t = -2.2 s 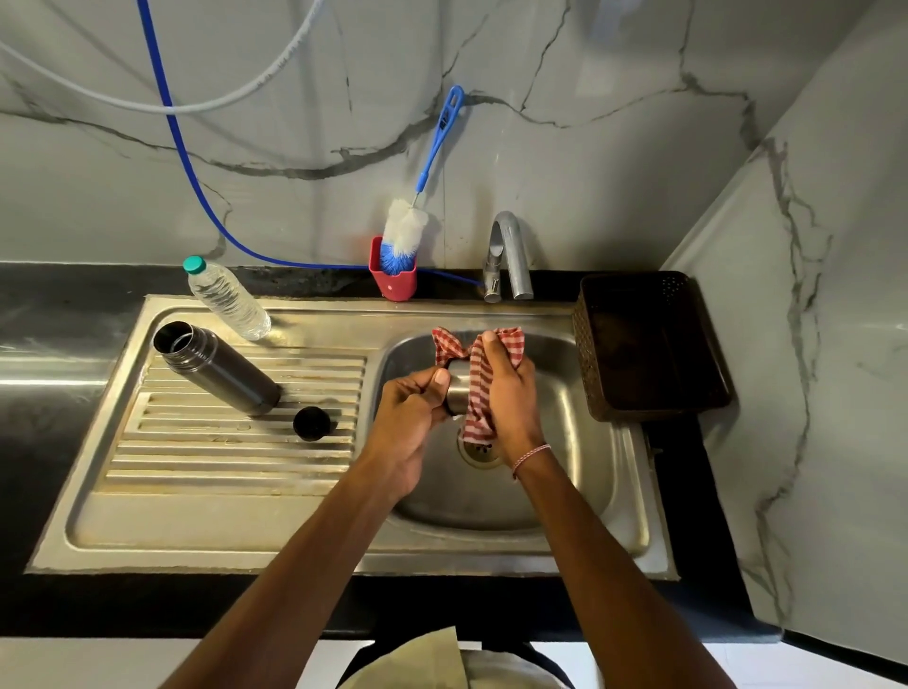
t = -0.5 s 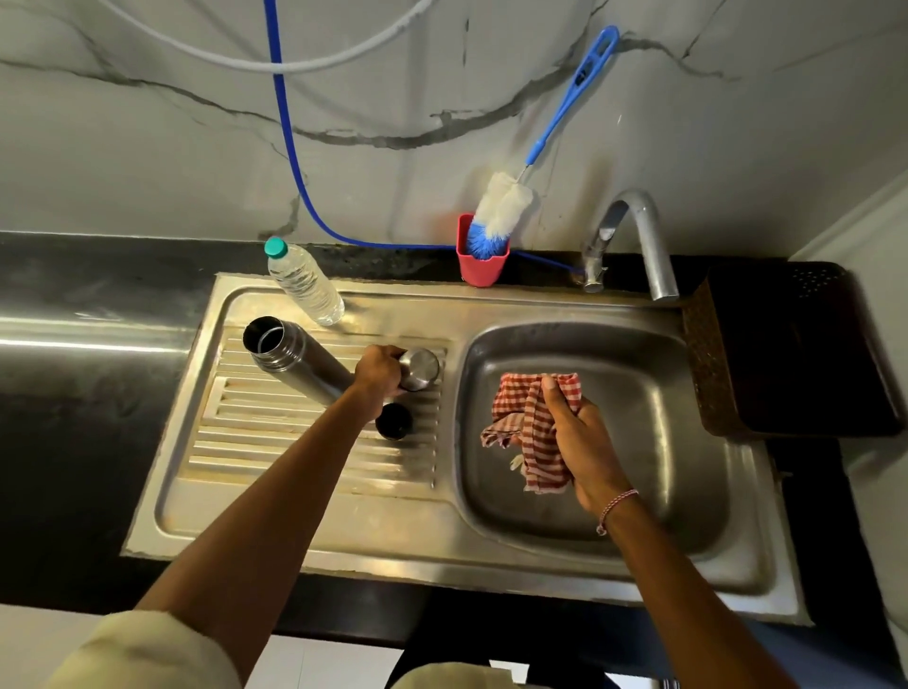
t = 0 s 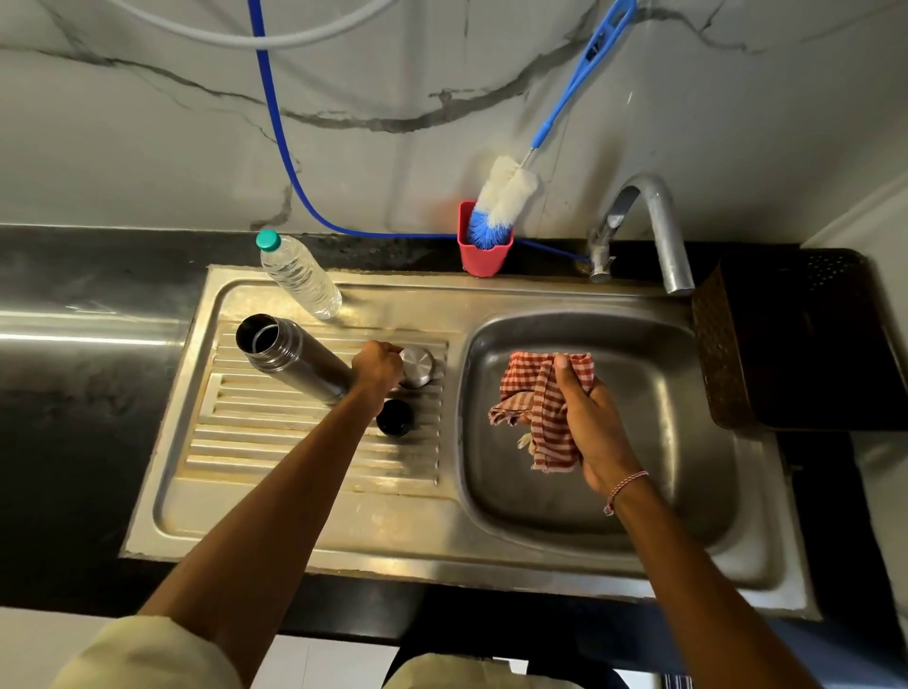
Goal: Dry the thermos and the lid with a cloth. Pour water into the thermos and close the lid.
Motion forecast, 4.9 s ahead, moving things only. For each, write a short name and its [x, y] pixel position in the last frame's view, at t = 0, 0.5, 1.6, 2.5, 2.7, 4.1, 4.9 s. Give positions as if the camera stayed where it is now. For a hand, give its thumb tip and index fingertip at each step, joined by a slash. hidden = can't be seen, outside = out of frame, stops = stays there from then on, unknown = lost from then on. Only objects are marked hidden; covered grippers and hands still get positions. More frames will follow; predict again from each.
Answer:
red checkered cloth: [543, 406] [542, 402] [547, 406] [574, 364] [579, 391] [755, 354] [775, 356]
left hand: [392, 363]/[402, 357] [396, 347]/[393, 335] [529, 380]/[507, 373] [602, 409]/[621, 403] [633, 422]/[625, 407] [772, 360]/[782, 335] [353, 357]/[350, 340]
right hand: [562, 359]/[536, 381] [578, 355]/[548, 369] [621, 436]/[602, 428] [612, 428]/[607, 408] [620, 466]/[597, 439] [838, 345]/[840, 323] [448, 351]/[444, 333]

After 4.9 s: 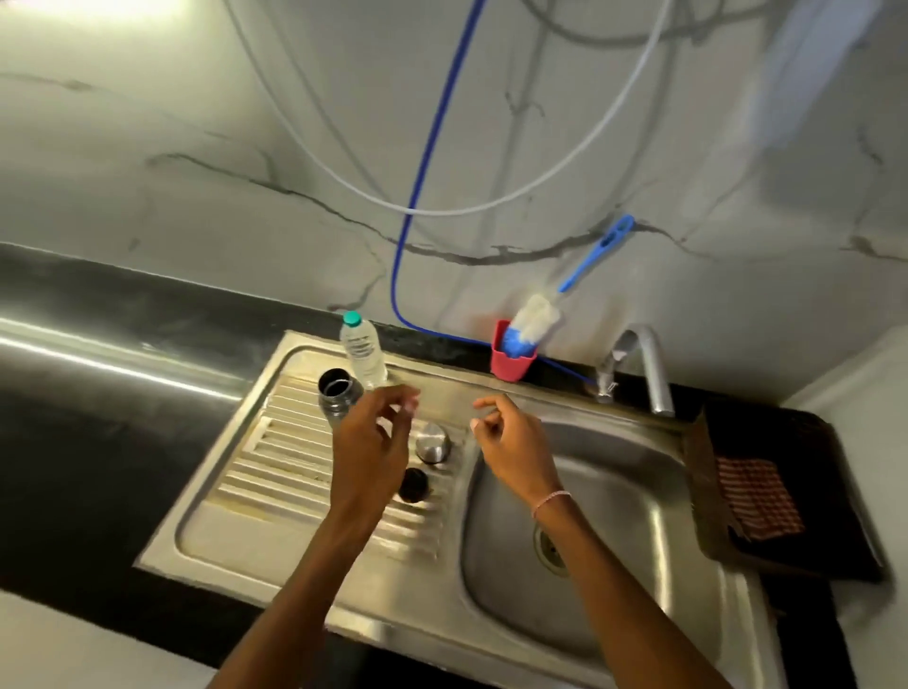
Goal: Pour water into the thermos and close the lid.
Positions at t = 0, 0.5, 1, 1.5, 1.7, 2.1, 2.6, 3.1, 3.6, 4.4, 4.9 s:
clear plastic water bottle: [365, 354] [366, 345] [355, 343] [332, 285] [389, 317] [492, 426] [508, 462] [501, 500] [496, 515] [562, 504] [677, 438]
teal bottle cap: [352, 318] [351, 319] [340, 315] [312, 216] [366, 228] [492, 364] [433, 475] [391, 552] [385, 588] stops
steel thermos flask: [339, 398] [339, 398] [339, 398] [339, 398] [339, 398] [339, 398] [339, 398] [339, 398] [339, 398] [363, 409] [558, 470]
left hand: [410, 408]/[412, 395] [349, 328]/[362, 300] [329, 321]/[350, 304] [296, 230]/[329, 213] [345, 244]/[385, 218] [476, 375]/[502, 353] [527, 408]/[481, 420] [397, 567]/[386, 543] [389, 596]/[383, 567] [396, 404]/[358, 381] [596, 488]/[578, 427]
right hand: [475, 425]/[474, 410] [354, 358]/[363, 316] [335, 349]/[352, 310] [311, 283]/[346, 229] [342, 307]/[348, 261] [456, 415]/[471, 366] [473, 465]/[501, 425] [461, 493]/[489, 459] [455, 512]/[479, 480] [516, 486]/[548, 456] [643, 455]/[681, 404]

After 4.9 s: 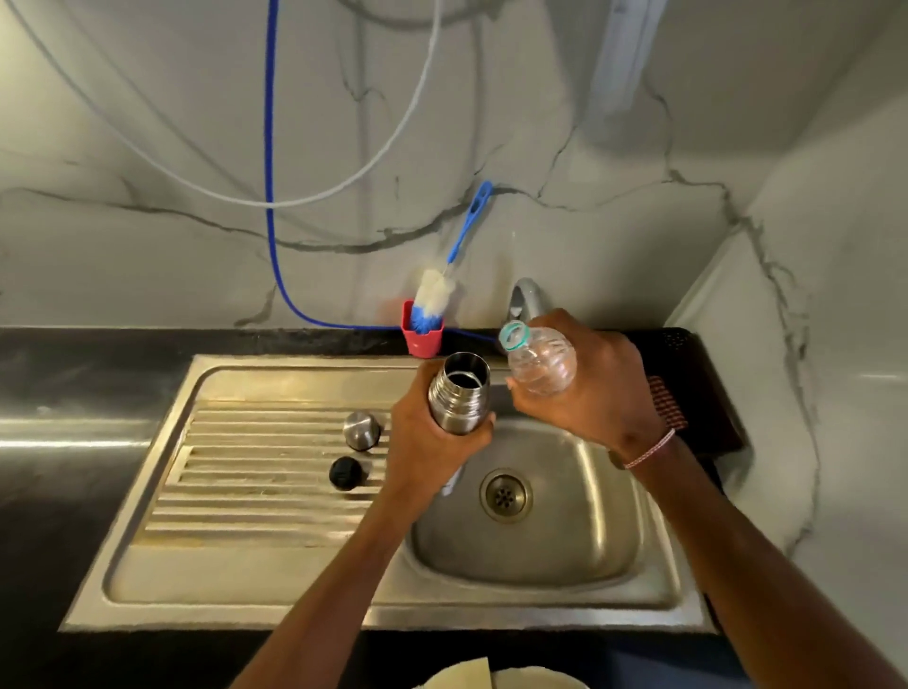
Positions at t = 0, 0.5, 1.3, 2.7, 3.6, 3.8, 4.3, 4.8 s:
clear plastic water bottle: [550, 365] [628, 366] [637, 338] [639, 326] [647, 314] [651, 310] [647, 307] [642, 305]
steel thermos flask: [457, 416] [503, 424] [486, 427] [483, 421] [480, 417] stops
left hand: [491, 424]/[461, 372] [535, 428]/[509, 371] [524, 430]/[491, 375] [522, 425]/[487, 370] [521, 418]/[485, 366] [520, 418]/[485, 365] [521, 418]/[483, 365] [516, 417]/[478, 364]
right hand: [509, 380]/[535, 331] [566, 395]/[568, 322] [571, 369]/[572, 298] [576, 364]/[570, 288] [578, 357]/[573, 272] [582, 354]/[576, 270] [579, 350]/[572, 268] [579, 343]/[571, 266]

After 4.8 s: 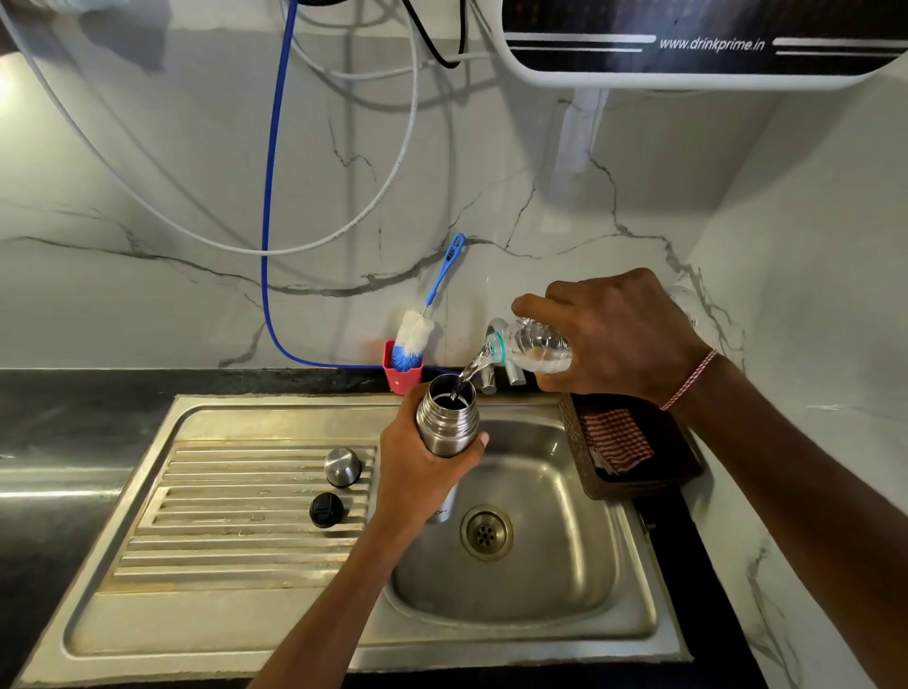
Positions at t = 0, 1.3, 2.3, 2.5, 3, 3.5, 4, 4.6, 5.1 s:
clear plastic water bottle: [586, 337] [584, 326] [573, 335] [574, 342] [575, 336] [574, 328] [572, 328] [571, 327] [571, 321]
steel thermos flask: [447, 439] [445, 438] [439, 453] [438, 460] [439, 469] stops
left hand: [485, 441]/[449, 392] [482, 440]/[446, 390] [480, 456]/[443, 403] [476, 465]/[442, 413] [478, 474]/[441, 421] stops
right hand: [536, 371]/[526, 305] [530, 365]/[523, 300] [520, 375]/[511, 318] [522, 387]/[510, 326] [522, 387]/[511, 324] [519, 378]/[508, 315] [520, 378]/[509, 315] [514, 374]/[504, 317] [515, 371]/[503, 315]

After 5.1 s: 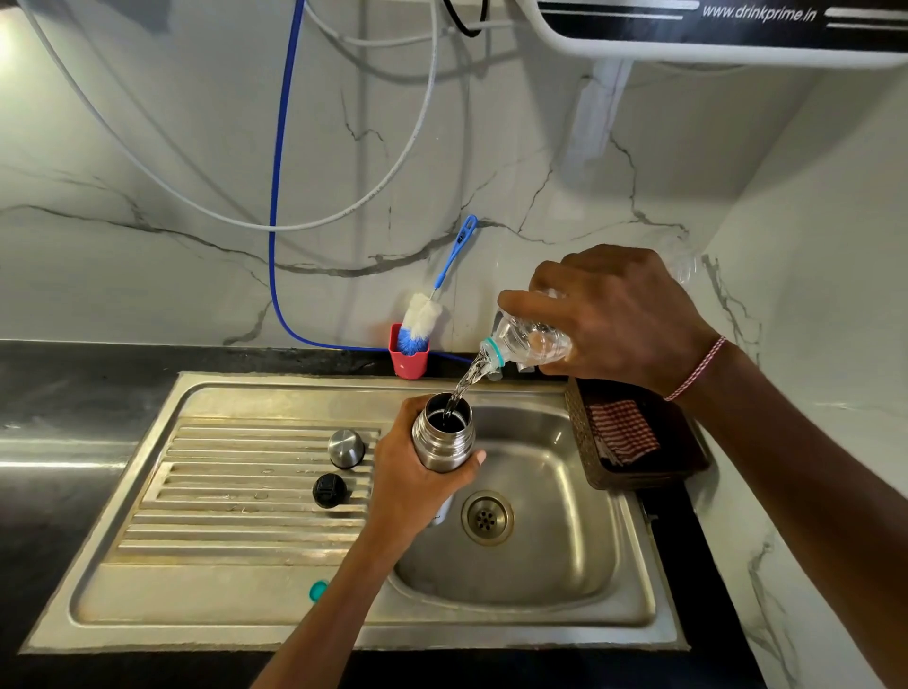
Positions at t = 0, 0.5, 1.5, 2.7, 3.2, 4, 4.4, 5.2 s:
clear plastic water bottle: [589, 308] [585, 301] [549, 284] [496, 267] [492, 289] [372, 420] [329, 431] [339, 438]
steel thermos flask: [444, 453] [441, 452] [434, 448] [431, 446] [429, 446] [299, 443] [239, 424] [250, 428]
left hand: [484, 458]/[447, 407] [483, 457]/[446, 405] [474, 451]/[437, 400] [471, 447]/[432, 402] [467, 447]/[429, 403] [336, 440]/[295, 397] [272, 411]/[225, 393] [278, 417]/[239, 400]
right hand: [529, 358]/[518, 299] [520, 350]/[510, 296] [512, 330]/[473, 306] [456, 291]/[432, 318] [456, 304]/[429, 325] [329, 428]/[344, 378] [284, 427]/[311, 389] [302, 433]/[327, 398]

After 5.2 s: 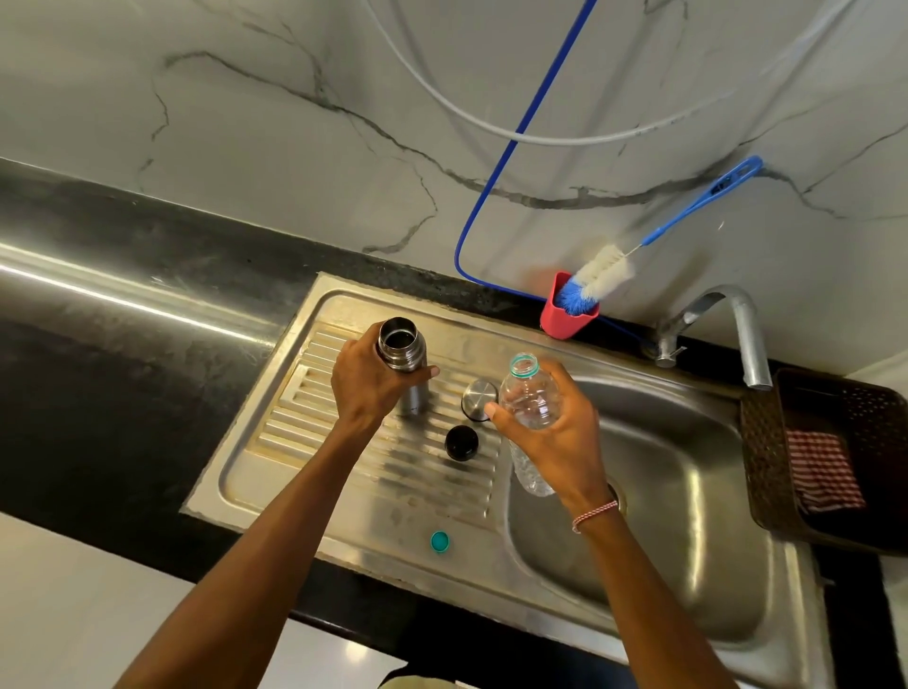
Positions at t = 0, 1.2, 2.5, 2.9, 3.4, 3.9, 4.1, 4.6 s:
clear plastic water bottle: [532, 423] [586, 536] [680, 530] [716, 601] [667, 521] [676, 552] [660, 551] [567, 366]
teal bottle cap: [440, 541] [464, 518] [616, 466] [632, 480] [604, 439] [603, 457] [580, 486] [545, 339]
left hand: [443, 366]/[397, 331] [474, 527]/[475, 500] [611, 486]/[601, 454] [622, 486]/[633, 464] [600, 449]/[593, 423] [601, 469]/[592, 439] [565, 497]/[559, 476] [432, 423]/[411, 453]
right hand: [491, 407]/[520, 369] [539, 538]/[559, 491] [623, 526]/[643, 474] [644, 568]/[623, 529] [599, 496]/[638, 443] [597, 534]/[607, 478] [593, 550]/[612, 492] [533, 392]/[552, 330]

